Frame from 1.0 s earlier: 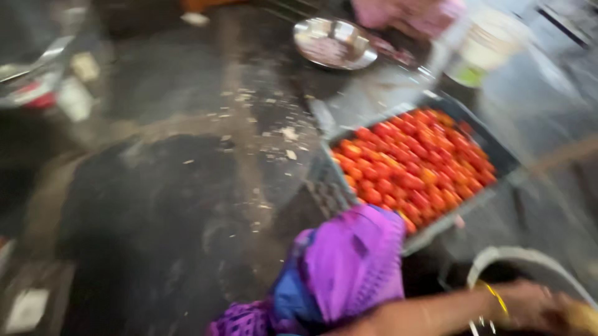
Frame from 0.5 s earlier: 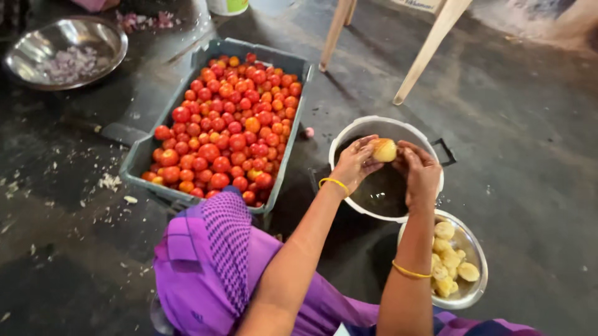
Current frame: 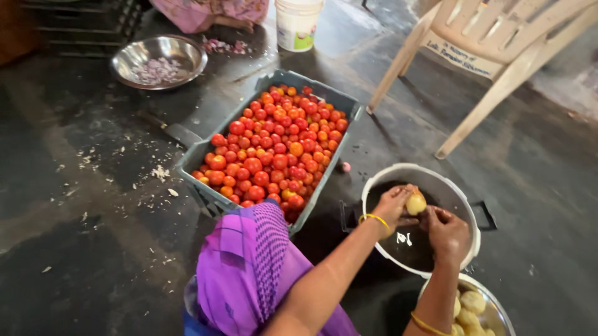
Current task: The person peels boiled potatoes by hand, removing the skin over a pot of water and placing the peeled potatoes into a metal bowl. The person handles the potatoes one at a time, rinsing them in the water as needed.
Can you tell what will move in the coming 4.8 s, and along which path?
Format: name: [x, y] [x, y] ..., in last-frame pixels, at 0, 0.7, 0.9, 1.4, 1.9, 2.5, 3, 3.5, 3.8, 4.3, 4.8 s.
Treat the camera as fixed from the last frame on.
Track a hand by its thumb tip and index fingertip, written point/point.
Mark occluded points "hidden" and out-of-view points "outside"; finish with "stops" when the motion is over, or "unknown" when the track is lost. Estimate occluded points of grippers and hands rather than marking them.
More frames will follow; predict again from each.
boiled potato: [415, 203] [416, 206] [416, 210] [419, 211] [429, 210] [418, 208] [412, 198] [413, 194] [412, 193] [416, 197] [408, 187]
left hand: [409, 188]/[413, 190] [421, 190]/[416, 198] [420, 190]/[418, 202] [422, 194]/[424, 202] [419, 187]/[435, 206] [415, 191]/[406, 191] [416, 184]/[406, 181] [406, 180]/[425, 182] [404, 179]/[419, 180] [409, 185]/[411, 184] [405, 179]/[402, 177]
right hand: [429, 206]/[429, 205] [422, 200]/[422, 196] [426, 202]/[427, 198] [433, 207]/[430, 204] [440, 220]/[436, 216] [428, 209]/[432, 201] [434, 202]/[431, 198] [455, 211]/[450, 210] [471, 217]/[469, 215] [426, 206]/[431, 197] [417, 194]/[420, 186]

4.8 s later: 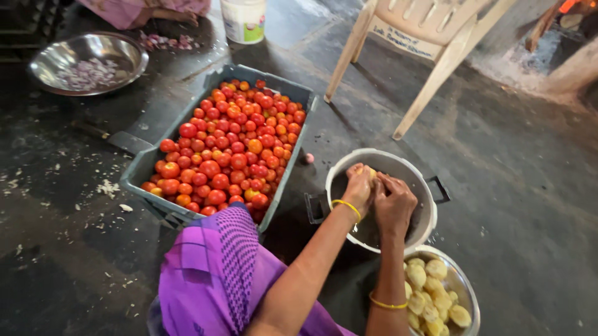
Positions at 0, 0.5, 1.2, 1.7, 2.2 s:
boiled potato: [371, 175] [373, 178] [383, 183] [385, 186] [387, 188]
left hand: [368, 167]/[365, 165] [375, 178]/[365, 171] [380, 170]/[383, 176] [379, 170]/[393, 175] [376, 167]/[396, 175]
right hand: [378, 180]/[381, 173] [384, 183]/[387, 176] [406, 186]/[403, 182] [406, 208]/[407, 203] [415, 202]/[418, 201]

